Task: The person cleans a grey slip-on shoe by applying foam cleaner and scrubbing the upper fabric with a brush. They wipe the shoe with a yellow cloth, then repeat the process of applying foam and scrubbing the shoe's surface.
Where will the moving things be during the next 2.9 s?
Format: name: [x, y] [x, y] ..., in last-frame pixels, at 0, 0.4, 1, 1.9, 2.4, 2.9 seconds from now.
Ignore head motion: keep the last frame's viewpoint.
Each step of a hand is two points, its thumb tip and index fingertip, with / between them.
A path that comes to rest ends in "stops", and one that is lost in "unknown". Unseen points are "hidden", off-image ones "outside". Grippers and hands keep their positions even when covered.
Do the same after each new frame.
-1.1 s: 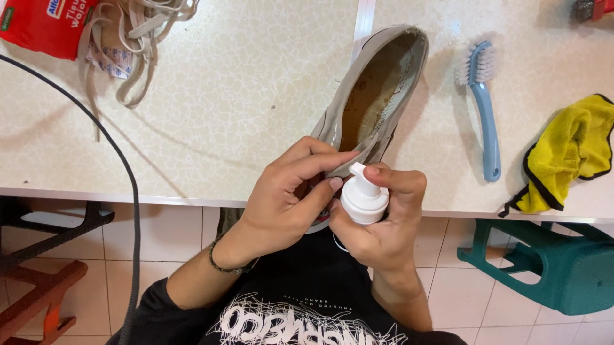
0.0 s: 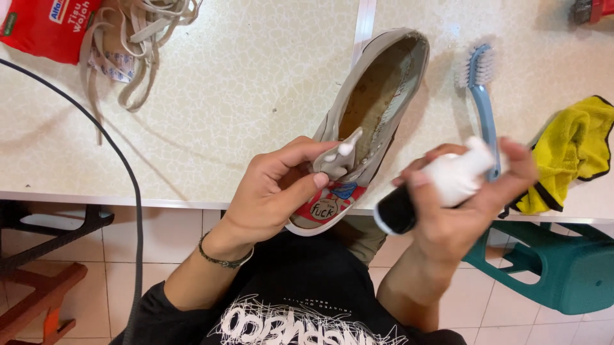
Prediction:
black and white foam cleaner bottle: [436, 189] [586, 116] [577, 99] stops
blue scrub brush: [484, 107] [484, 107] [481, 102] [438, 166] [421, 177] [444, 167]
left hand: [326, 178]/[342, 148] [332, 178]/[345, 151] [333, 182]/[349, 155] [348, 201]/[363, 171] [341, 201]/[365, 170] [342, 206]/[366, 174]
right hand: [423, 172]/[497, 155] [612, 106]/outside [475, 114]/[494, 94] [444, 177]/[428, 167] [425, 189]/[412, 178] [429, 191]/[413, 175]

